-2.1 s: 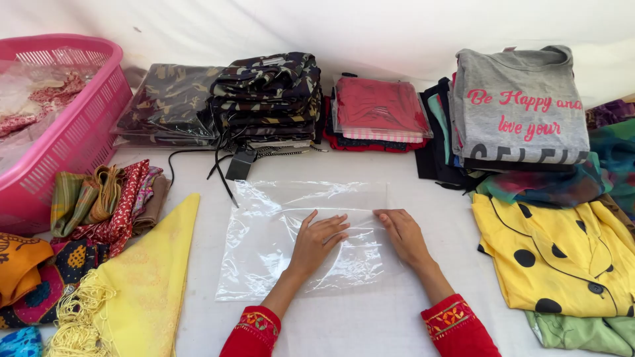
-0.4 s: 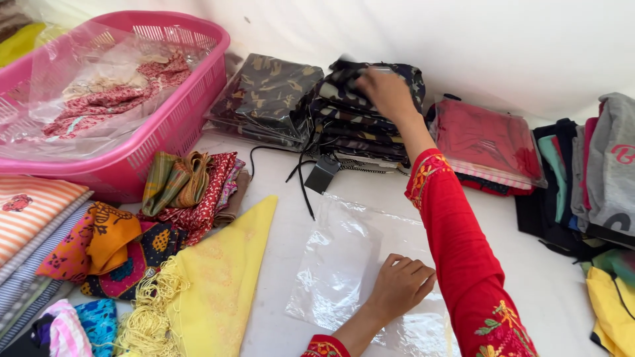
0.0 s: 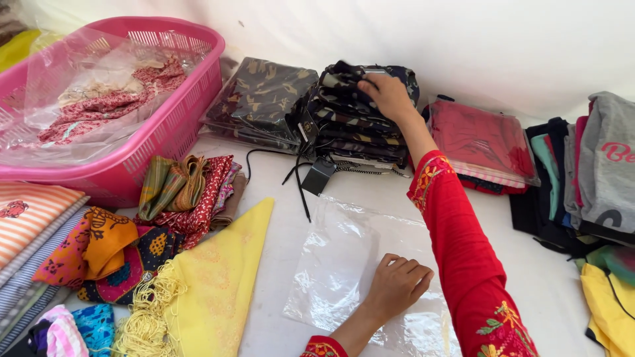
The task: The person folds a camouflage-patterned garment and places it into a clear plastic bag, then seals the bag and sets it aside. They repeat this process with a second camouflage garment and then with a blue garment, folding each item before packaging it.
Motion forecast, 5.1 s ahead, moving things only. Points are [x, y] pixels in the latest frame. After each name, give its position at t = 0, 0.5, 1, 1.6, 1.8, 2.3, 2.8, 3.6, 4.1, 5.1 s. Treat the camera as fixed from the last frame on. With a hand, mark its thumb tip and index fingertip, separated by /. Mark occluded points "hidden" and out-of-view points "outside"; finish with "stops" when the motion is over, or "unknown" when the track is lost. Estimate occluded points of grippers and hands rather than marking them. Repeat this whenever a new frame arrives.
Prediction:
clear plastic bag: [369, 279] [368, 280] [388, 286] [367, 290] [367, 290] [367, 290] [367, 290] [367, 290] [367, 290] [375, 285]
folded camouflage garment: [365, 83] [361, 84] [450, 73] [438, 303] [435, 299] [438, 295] [437, 298] [435, 305] [425, 305] [535, 335]
left hand: [430, 275]/[426, 276] [430, 275]/[426, 276] [427, 278]/[423, 277] [396, 261]/[376, 237] [392, 263]/[374, 248] [418, 292]/[412, 280] [432, 324]/[398, 274] [424, 319]/[389, 268] [408, 315]/[398, 270] [430, 319]/[421, 289]
right hand: [359, 83]/[364, 82] [359, 87]/[368, 81] [494, 36]/[518, 39] outside/[463, 344] [494, 280]/[494, 268] [452, 259]/[489, 243] [471, 255]/[488, 241] [429, 300]/[458, 260] [407, 336]/[433, 269] [542, 345]/[552, 300]

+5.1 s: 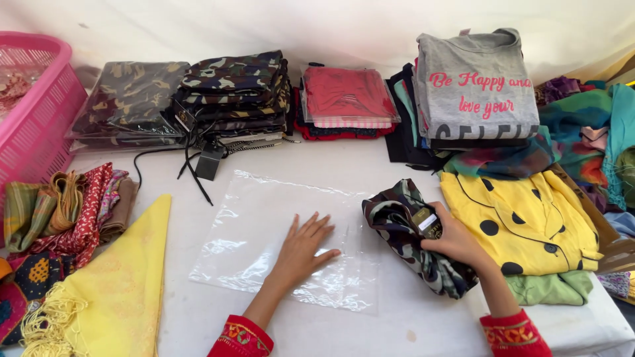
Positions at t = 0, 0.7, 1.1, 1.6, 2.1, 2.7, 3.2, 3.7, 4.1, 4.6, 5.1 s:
clear plastic bag: [290, 240] [280, 235] [282, 235] [280, 229] [284, 232] [287, 238] [289, 237] [289, 234] [287, 236] [291, 240] [288, 235]
folded camouflage garment: [417, 238] [399, 256] [393, 240] [383, 243] [384, 254] [353, 250] [344, 246] [346, 244] [320, 241] [284, 235] [283, 233]
left hand: [339, 253]/[330, 232] [327, 234]/[338, 220] [331, 235]/[342, 221] [333, 239]/[344, 221] [342, 247]/[350, 228] [347, 254]/[358, 235] [314, 231]/[316, 204] [334, 248]/[327, 214] [336, 254]/[326, 215] [335, 253]/[326, 211] [332, 247]/[324, 210]
right hand: [422, 244]/[425, 209] [414, 270]/[405, 226] [400, 250]/[382, 206] [387, 251]/[359, 209] [368, 267]/[355, 239] [330, 264]/[318, 232] [348, 271]/[334, 237] [376, 298]/[357, 254] [355, 284]/[334, 249] [312, 274]/[300, 237] [304, 254]/[283, 221]

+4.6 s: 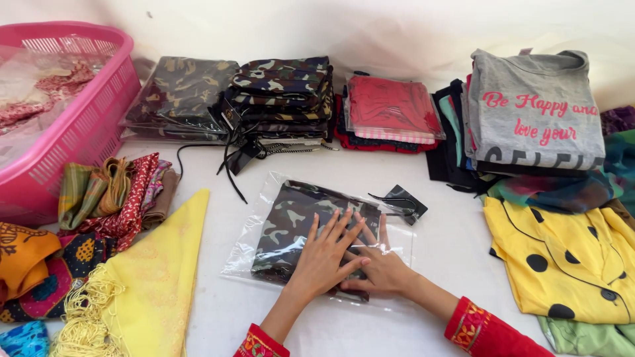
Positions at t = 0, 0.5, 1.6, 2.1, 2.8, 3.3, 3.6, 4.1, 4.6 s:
folded camouflage garment: [316, 238] [315, 235] [297, 234] [297, 229] stops
left hand: [367, 262]/[361, 219] [366, 255]/[359, 217] [372, 264]/[363, 221] [373, 283]/[362, 232] [383, 282]/[375, 229] [382, 277]/[371, 228] [384, 274]/[371, 225] [381, 272]/[370, 224] [380, 268]/[368, 222]
right hand: [340, 281]/[331, 241] [335, 259]/[316, 224] [330, 268]/[317, 241] [408, 207]/[404, 197] [405, 222]/[399, 203] [407, 246]/[412, 239] [388, 278]/[385, 269] [398, 249]/[398, 226] [398, 264]/[395, 260]

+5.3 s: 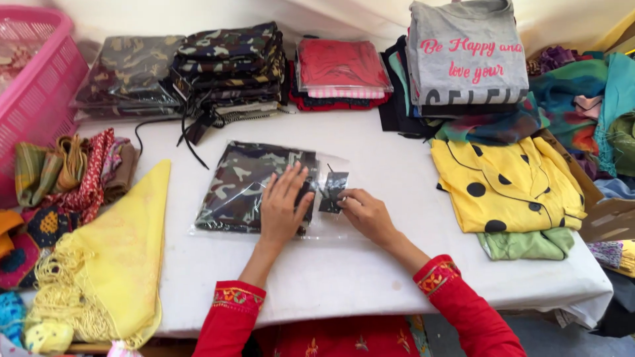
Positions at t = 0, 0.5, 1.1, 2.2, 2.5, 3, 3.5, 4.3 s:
left hand: [313, 195]/[305, 169] [283, 194]/[276, 173] [275, 193]/[269, 175] [289, 207]/[285, 189] [291, 209]/[289, 191] [292, 208]/[289, 190] [287, 201]/[283, 185] [306, 216]/[296, 199]
right hand: [344, 209]/[343, 204] [346, 209]/[348, 205] [353, 197]/[355, 175] [349, 201]/[354, 201] [346, 182]/[350, 183] [333, 179]/[335, 178] [325, 198]/[323, 191] [317, 144]/[310, 129]

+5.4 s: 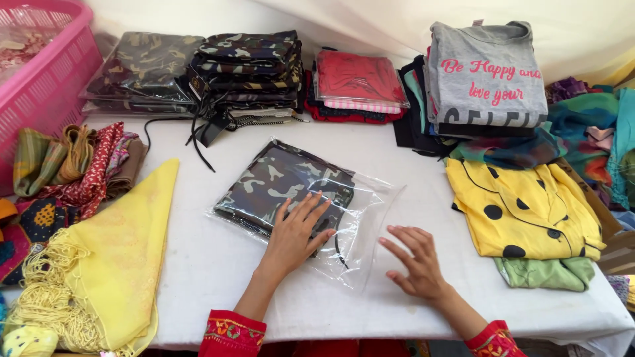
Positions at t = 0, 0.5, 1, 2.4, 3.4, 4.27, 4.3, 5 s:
clear plastic bag: [308, 209] [302, 201] [306, 207] [297, 210] [315, 199] stops
folded camouflage garment: [288, 196] [283, 191] [285, 195] [281, 195] [311, 196] [313, 197] stops
left hand: [332, 231]/[325, 201] [332, 229]/[324, 196] [327, 220]/[317, 189] [347, 297]/[342, 252] [271, 242]/[284, 248] [344, 247]/[335, 211] [346, 247]/[335, 207] [346, 243]/[325, 202]
right hand: [385, 266]/[384, 238] [362, 262]/[350, 245] [352, 264]/[340, 250] [347, 210]/[334, 190] [384, 218]/[378, 214] [375, 211]/[377, 189] [376, 211]/[378, 189] [345, 244]/[335, 209]

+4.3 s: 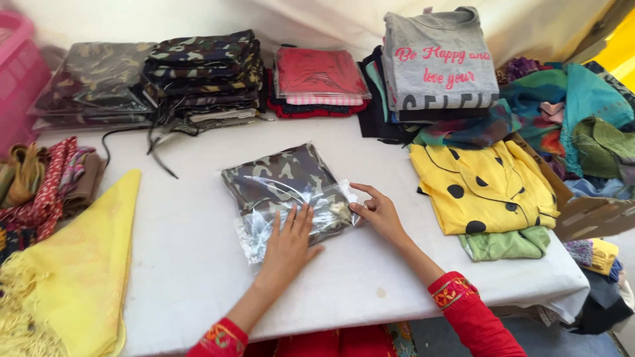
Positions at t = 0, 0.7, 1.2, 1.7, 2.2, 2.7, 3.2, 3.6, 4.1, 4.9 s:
clear plastic bag: [289, 200] [292, 200] [290, 199] [289, 181] [291, 170] [291, 198] [287, 199] [283, 200] [279, 204] [61, 6]
folded camouflage garment: [286, 198] [290, 198] [288, 199] [287, 181] [291, 171] [290, 198] [286, 199] [282, 200] [279, 204] [59, 6]
left hand: [323, 245]/[309, 207] [323, 241]/[300, 203] [255, 216]/[223, 211] [237, 199]/[244, 189] [288, 213]/[288, 206] [283, 212]/[279, 209] [272, 213]/[275, 213] [256, 208]/[251, 211] [259, 214]/[235, 197] [66, 35]/[20, 54]
right hand: [351, 206]/[351, 185] [322, 243]/[309, 209] [304, 261]/[303, 208] [335, 207]/[324, 178] [328, 190]/[309, 189] [348, 180]/[346, 181] [348, 182]/[351, 174] [339, 202]/[338, 180] [338, 192]/[336, 184] [348, 207]/[351, 204]

